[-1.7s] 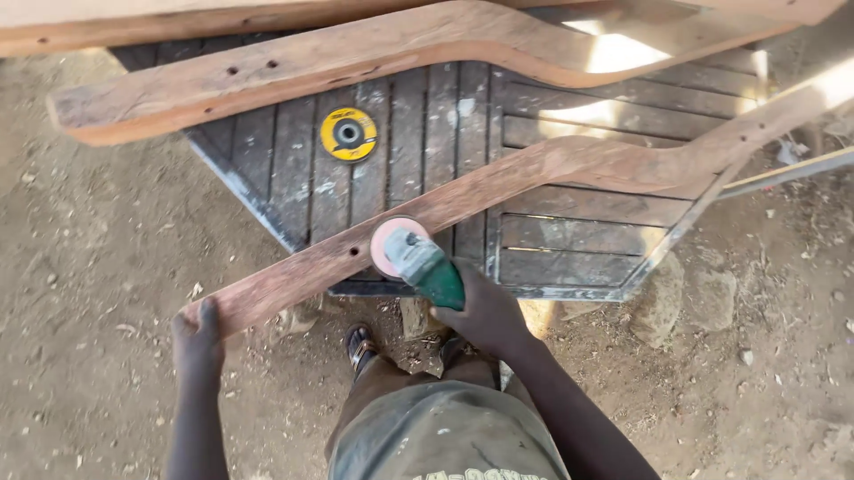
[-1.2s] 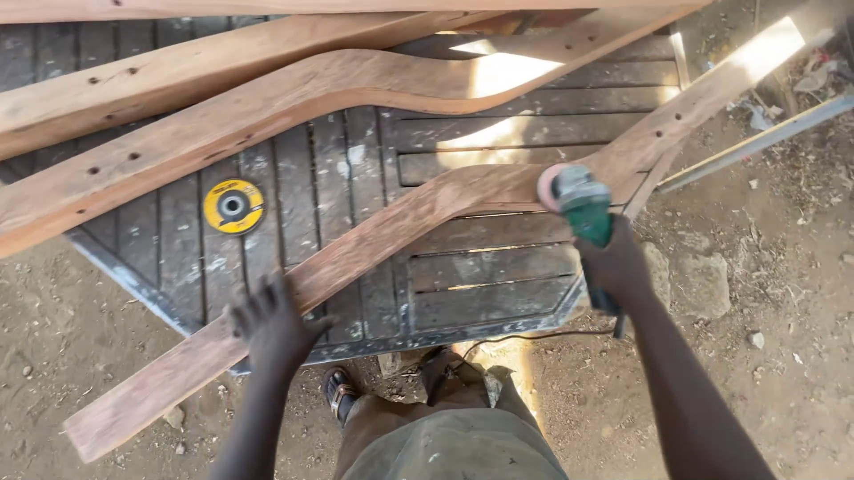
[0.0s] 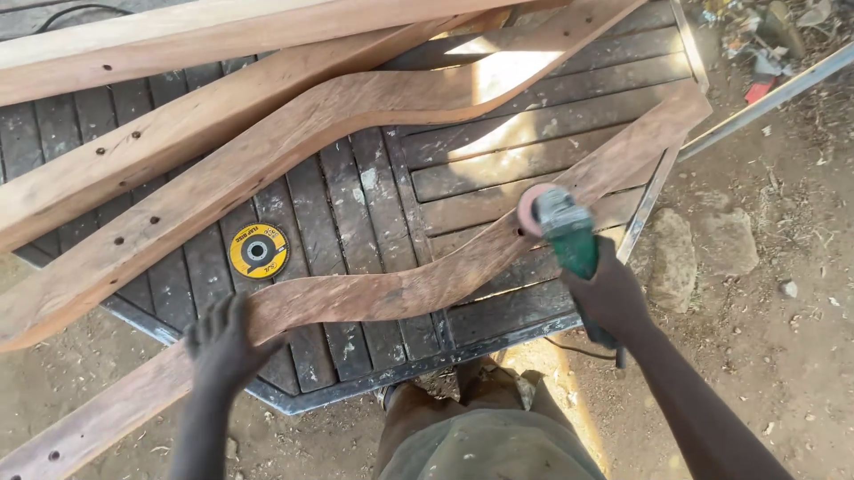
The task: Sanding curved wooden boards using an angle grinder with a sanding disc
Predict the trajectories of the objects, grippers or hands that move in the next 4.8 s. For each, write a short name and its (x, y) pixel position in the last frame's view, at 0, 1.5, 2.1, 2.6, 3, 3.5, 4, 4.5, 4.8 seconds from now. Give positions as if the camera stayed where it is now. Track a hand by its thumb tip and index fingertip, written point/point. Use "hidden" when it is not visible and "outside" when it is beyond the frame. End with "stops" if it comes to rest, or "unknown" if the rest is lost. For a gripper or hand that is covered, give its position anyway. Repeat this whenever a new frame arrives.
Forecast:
green angle grinder with sanding disc: (574, 247) (722, 153) (703, 166) (786, 157) (717, 228) (701, 251) (680, 279) (613, 306) (560, 326)
curved wooden board with drilled holes: (320, 297) (376, 275) (373, 274) (375, 276) (359, 289) (362, 298) (362, 298) (329, 302) (307, 302)
left hand: (291, 342)/(240, 290) (496, 229)/(481, 239) (494, 230)/(479, 240) (495, 230)/(478, 239) (490, 226)/(474, 239) (693, 318)/(663, 283) (669, 334)/(631, 301) (408, 316)/(398, 264) (398, 324)/(393, 276)
right hand: (561, 271)/(586, 252) (699, 177)/(724, 163) (697, 189)/(718, 167) (777, 153)/(781, 147) (711, 236)/(705, 231) (695, 252)/(663, 253) (681, 277)/(644, 276) (628, 302)/(593, 296) (575, 322)/(545, 312)

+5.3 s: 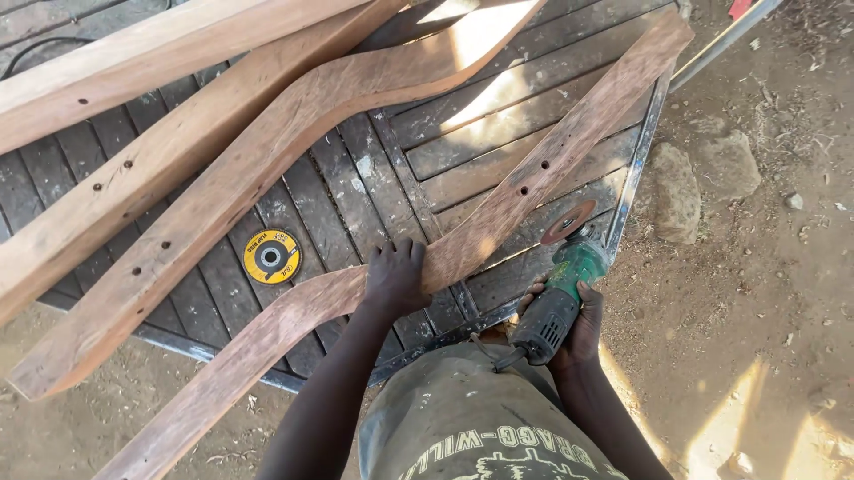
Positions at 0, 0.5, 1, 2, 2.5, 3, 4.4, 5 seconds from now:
green angle grinder with sanding disc: (563, 291) (574, 282) (588, 275) (572, 273) (564, 264) (547, 240) (539, 254) (533, 261)
curved wooden board with drilled holes: (334, 292) (337, 293) (354, 246) (313, 261) (285, 233) (239, 116) (188, 51) (186, 46)
curved wooden board with drilled holes: (367, 77) (367, 77) (367, 77) (367, 77) (367, 77) (367, 77) (367, 77) (375, 98)
left hand: (426, 299)/(420, 254) (426, 298)/(420, 256) (391, 237)/(398, 200) (386, 245)/(350, 200) (358, 214)/(330, 165) (281, 101)/(244, 48) (239, 105)/(183, 102) (250, 255)/(203, 230)
right hand: (579, 286)/(548, 277) (590, 275)/(554, 268) (607, 265)/(572, 262) (589, 266)/(561, 260) (579, 255)/(552, 252) (559, 230)/(539, 232) (546, 244)/(526, 248) (542, 250)/(519, 252)

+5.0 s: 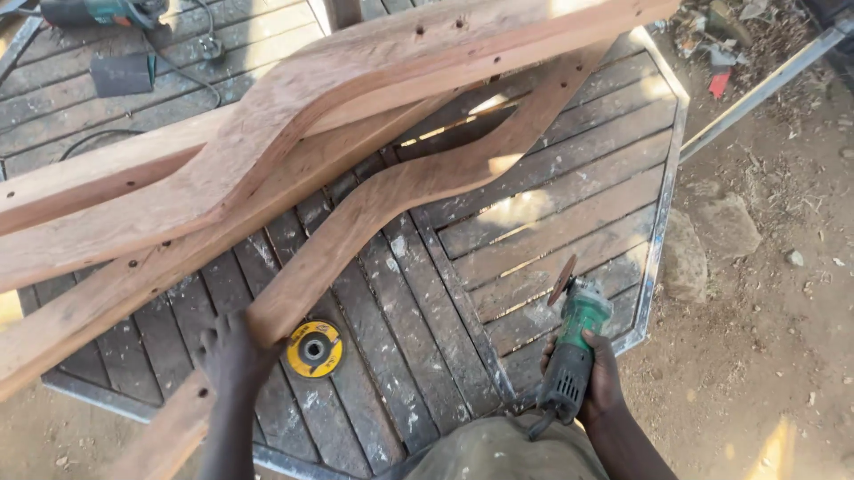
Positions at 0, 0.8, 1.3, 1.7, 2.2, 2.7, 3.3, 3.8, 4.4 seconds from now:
green angle grinder with sanding disc: (575, 344) (601, 350) (729, 365) (803, 379) (826, 318) (789, 325) (824, 281) (699, 282) (579, 412)
curved wooden board with drilled holes: (407, 183) (466, 228) (451, 235) (453, 240) (490, 289) (472, 298) (563, 234) stops
left hand: (288, 341)/(243, 317) (400, 410)/(356, 383) (574, 203)/(543, 161) (582, 169)/(558, 135) (628, 247)/(619, 192) (558, 300)/(548, 249) (667, 219)/(647, 193) (745, 350)/(680, 304) outside/(559, 459)
right hand: (585, 334)/(559, 335) (613, 341)/(581, 341) (748, 361)/(710, 352) (824, 374)/(780, 367) (848, 314)/(799, 308) (805, 316)/(768, 317) (843, 274)/(793, 272) (693, 274)/(655, 277) (571, 405)/(560, 386)

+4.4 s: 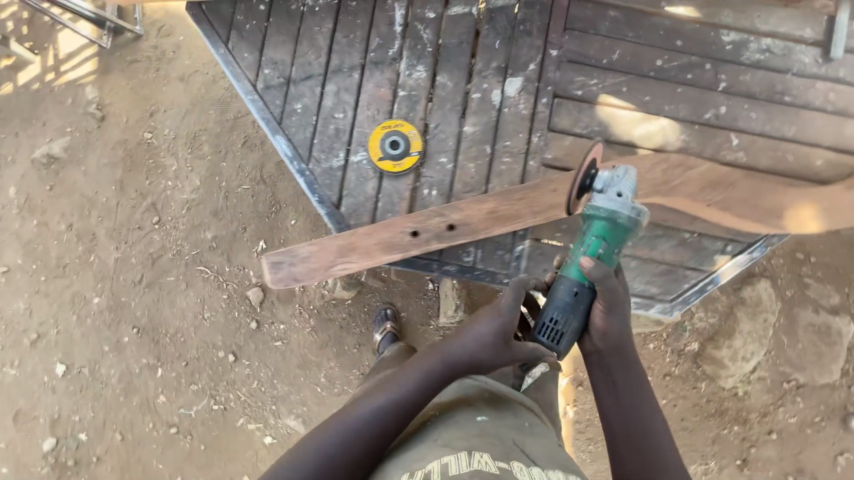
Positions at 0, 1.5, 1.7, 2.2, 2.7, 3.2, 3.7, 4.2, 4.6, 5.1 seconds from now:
green angle grinder with sanding disc: (588, 264) (443, 285) (338, 300) (503, 255) (304, 280) (306, 289) (325, 307) (432, 308) (375, 312) (529, 287)
curved wooden board with drilled holes: (674, 180) (634, 188) (626, 187) (591, 196) (551, 198) (510, 208) (510, 208) (518, 204) (543, 202) (571, 199)
left hand: (554, 359)/(542, 284) (269, 246)/(285, 244) (271, 247)/(287, 245) (266, 249)/(284, 245) (241, 262)/(285, 250) (233, 262)/(286, 253) (239, 258)/(289, 255) (282, 239)/(282, 247) (283, 237)/(289, 247) (293, 232)/(296, 238)
right hand: (582, 262)/(581, 250) (413, 302)/(456, 283) (325, 334)/(360, 286) (474, 264)/(516, 259) (291, 311)/(325, 269) (287, 318)/(329, 279) (307, 340)/(348, 290) (405, 328)/(450, 303) (356, 340)/(401, 297) (500, 298)/(549, 281)

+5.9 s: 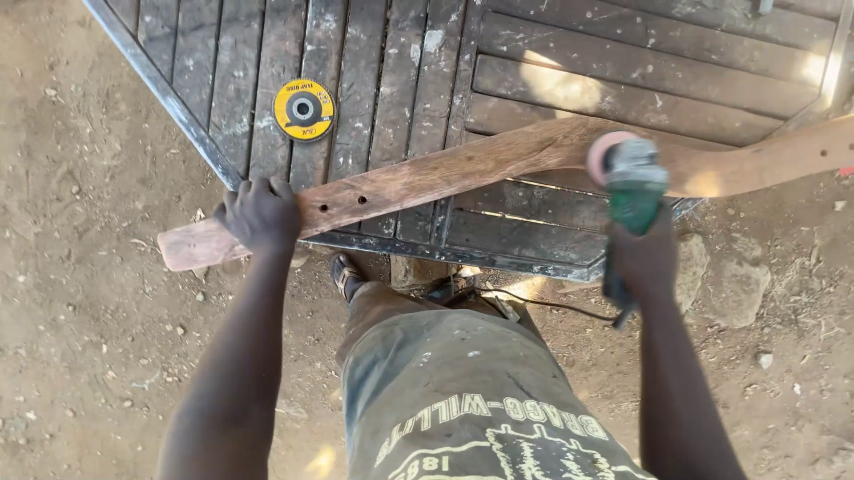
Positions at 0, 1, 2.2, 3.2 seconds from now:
green angle grinder with sanding disc: (632, 213) (586, 170) (665, 192) (628, 187)
curved wooden board with drilled holes: (594, 143) (522, 150) (577, 158) (572, 135)
left hand: (279, 182)/(271, 192) (189, 214)/(185, 227) (217, 205)/(215, 216) (213, 205)/(212, 215)
right hand: (605, 226)/(648, 203) (559, 186)/(600, 176) (643, 200)/(677, 194) (604, 203)/(640, 191)

